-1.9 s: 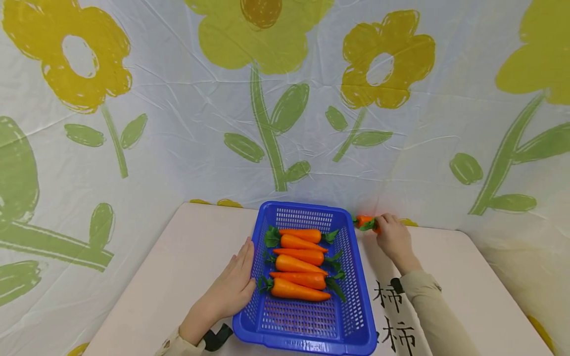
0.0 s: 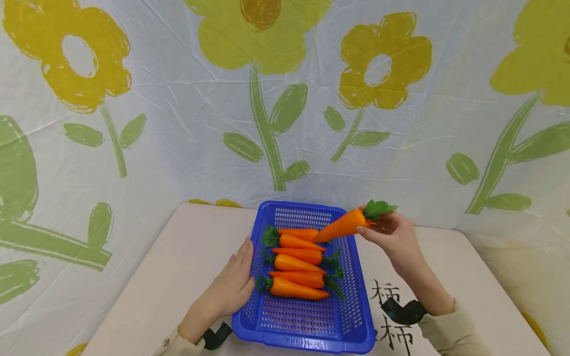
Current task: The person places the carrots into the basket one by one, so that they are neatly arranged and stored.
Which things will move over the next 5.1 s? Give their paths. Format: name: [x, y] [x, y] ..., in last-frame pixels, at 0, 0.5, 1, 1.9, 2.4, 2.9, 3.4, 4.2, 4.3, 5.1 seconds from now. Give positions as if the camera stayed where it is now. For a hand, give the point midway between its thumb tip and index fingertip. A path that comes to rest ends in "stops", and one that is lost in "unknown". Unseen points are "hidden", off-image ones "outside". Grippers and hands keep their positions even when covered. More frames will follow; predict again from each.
orange toy carrot with green leaves: [344, 225] [312, 254] [293, 280] [299, 290] [300, 300] [298, 306] stops
right hand: [362, 219] [329, 247] [309, 273] [314, 286] [325, 302] [323, 310] [321, 311] [327, 293] [328, 287] [359, 230]

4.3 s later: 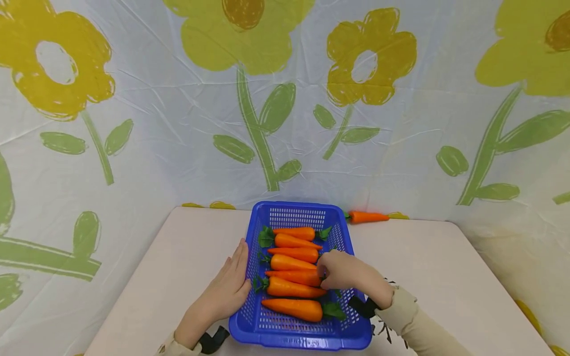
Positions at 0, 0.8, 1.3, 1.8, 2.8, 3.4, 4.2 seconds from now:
orange toy carrot with green leaves: [368, 217] [368, 217] [368, 217] [368, 217] [366, 221] [368, 228] [381, 229]
right hand: [324, 285] [353, 226] [382, 214] [386, 217] [386, 225] [387, 234] [401, 236]

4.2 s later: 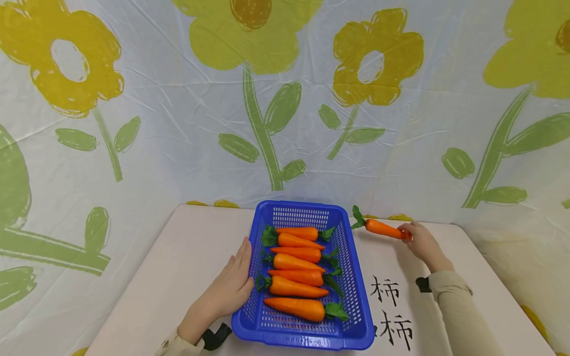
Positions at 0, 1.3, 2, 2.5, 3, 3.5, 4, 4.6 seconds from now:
orange toy carrot with green leaves: [385, 229] [349, 202] [306, 253] [298, 289] [293, 310] [292, 318] [293, 319] [297, 323]
right hand: [405, 238] [371, 214] [332, 260] [324, 294] [317, 313] [317, 327] stops

